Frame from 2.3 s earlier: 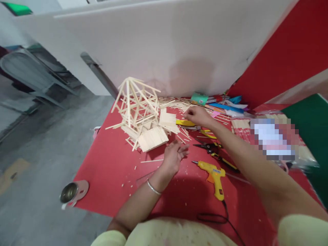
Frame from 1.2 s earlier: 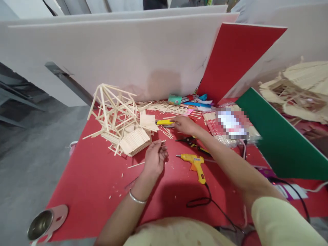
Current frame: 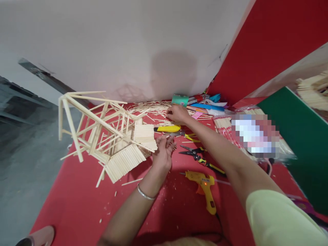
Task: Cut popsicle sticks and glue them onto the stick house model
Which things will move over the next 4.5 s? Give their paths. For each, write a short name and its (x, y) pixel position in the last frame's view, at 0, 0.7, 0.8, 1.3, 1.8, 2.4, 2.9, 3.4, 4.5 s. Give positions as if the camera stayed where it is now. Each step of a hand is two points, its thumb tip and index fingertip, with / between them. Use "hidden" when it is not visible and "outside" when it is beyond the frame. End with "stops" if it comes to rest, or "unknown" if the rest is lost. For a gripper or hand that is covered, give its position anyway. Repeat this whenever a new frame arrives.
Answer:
bunch of short cut sticks: (168, 138) (167, 143) (167, 141) (167, 149) (172, 148) (171, 142) (169, 140) (170, 140) (170, 147)
left hand: (167, 135)/(164, 137) (163, 136)/(164, 138) (159, 134)/(164, 137) (163, 139)/(166, 142) (166, 138)/(169, 139) (161, 133)/(168, 132) (160, 132)/(167, 131) (160, 132)/(167, 132) (165, 136)/(170, 140)
right hand: (168, 116)/(168, 115) (166, 119)/(165, 117) (168, 129)/(167, 127) (157, 117)/(157, 109) (163, 120)/(165, 121) (167, 113)/(166, 112) (160, 113)/(155, 108) (159, 110)/(160, 109) (156, 110)/(158, 106)

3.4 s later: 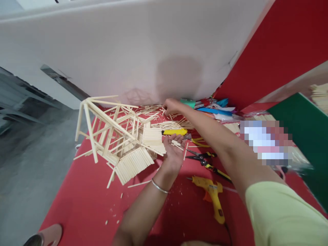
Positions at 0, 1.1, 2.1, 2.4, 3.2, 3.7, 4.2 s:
bunch of short cut sticks: (177, 144) (176, 150) (173, 172) (167, 167) (179, 168) (177, 155) (177, 152)
left hand: (167, 135)/(174, 135) (172, 139)/(177, 143) (169, 161)/(172, 163) (161, 158)/(166, 159) (173, 156)/(179, 159) (172, 146)/(178, 148) (172, 143)/(177, 145)
right hand: (166, 114)/(166, 112) (163, 113)/(164, 109) (168, 134)/(167, 135) (154, 121)/(153, 118) (197, 121)/(193, 122) (194, 121)/(190, 120) (188, 117)/(188, 117)

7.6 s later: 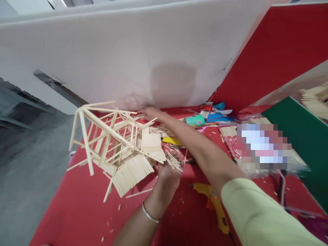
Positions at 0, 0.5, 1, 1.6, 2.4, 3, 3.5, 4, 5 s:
bunch of short cut sticks: (174, 161) (174, 168) (163, 168) (157, 166) (163, 167) (157, 189) (152, 211) (125, 223) (125, 223)
pile of long wooden sticks: (161, 128) (174, 131) (172, 135) (167, 135) (171, 136) stops
left hand: (168, 151)/(172, 154) (169, 155)/(175, 158) (157, 154)/(158, 155) (150, 154)/(153, 154) (157, 154)/(159, 154) (159, 178)/(159, 178) (149, 194)/(155, 184) (128, 189)/(133, 184) (107, 218)/(116, 202)
right hand: (143, 117)/(142, 115) (156, 130)/(156, 129) (169, 135)/(169, 134) (161, 134)/(166, 133) (159, 131)/(155, 128) (170, 179)/(168, 178) (166, 221)/(164, 214) (157, 192)/(157, 190) (115, 212)/(120, 202)

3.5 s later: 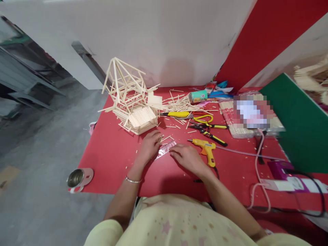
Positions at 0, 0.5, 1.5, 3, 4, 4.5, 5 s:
bunch of short cut sticks: (164, 140) (148, 142) stops
short wooden stick: hidden hidden (141, 134) (149, 138) (149, 138) (152, 139) (136, 138)
left hand: (160, 142)/(164, 136) (145, 136)/(148, 135) (138, 136)/(140, 134) (148, 139)/(150, 141) (148, 138)/(150, 140) (150, 138)/(150, 143) (133, 134)/(137, 135)
right hand: (172, 152)/(170, 152) (166, 139)/(165, 140) (143, 132)/(144, 132) (158, 134)/(159, 135) (148, 134)/(151, 134) (151, 135)/(152, 134) (142, 142)/(139, 142)

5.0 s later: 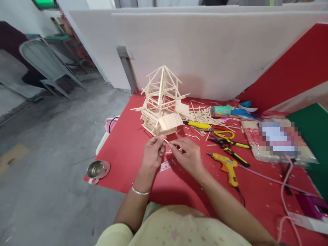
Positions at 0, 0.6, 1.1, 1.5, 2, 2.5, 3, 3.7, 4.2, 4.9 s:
yellow hot glue gun: (228, 164) (228, 164) (228, 164) (228, 164) (228, 164) (228, 164) (228, 164) (228, 164) (228, 164) (233, 141)
short wooden stick: (166, 141) (157, 125) (157, 124) (157, 124) (157, 124) (157, 124) (181, 143) (201, 158) (204, 154) (173, 139)
left hand: (165, 136)/(165, 138) (160, 129)/(158, 131) (162, 126)/(159, 131) (162, 126)/(159, 132) (161, 126)/(159, 132) (160, 128)/(159, 134) (184, 146)/(182, 147) (204, 162)/(199, 161) (208, 158)/(200, 159) (176, 144)/(174, 144)
right hand: (172, 146)/(168, 145) (167, 135)/(164, 132) (166, 134)/(163, 132) (166, 134)/(163, 131) (166, 134)/(163, 130) (166, 135)/(164, 130) (188, 159)/(185, 154) (217, 170)/(215, 172) (229, 176)/(232, 169) (214, 152)/(230, 153)

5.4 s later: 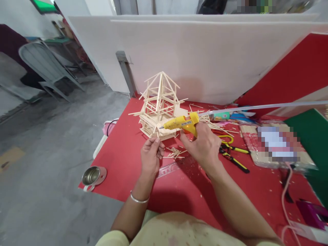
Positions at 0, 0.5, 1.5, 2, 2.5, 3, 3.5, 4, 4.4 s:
yellow hot glue gun: (186, 123) (184, 124) (179, 121) (179, 121) (181, 125) (184, 129) (186, 131) (182, 125) (181, 125)
right hand: (184, 132)/(192, 128) (182, 132)/(191, 127) (182, 129)/(186, 124) (182, 129)/(186, 124) (185, 133)/(189, 127) (188, 137)/(191, 131) (189, 140)/(193, 134) (182, 133)/(188, 128) (181, 133)/(188, 127)

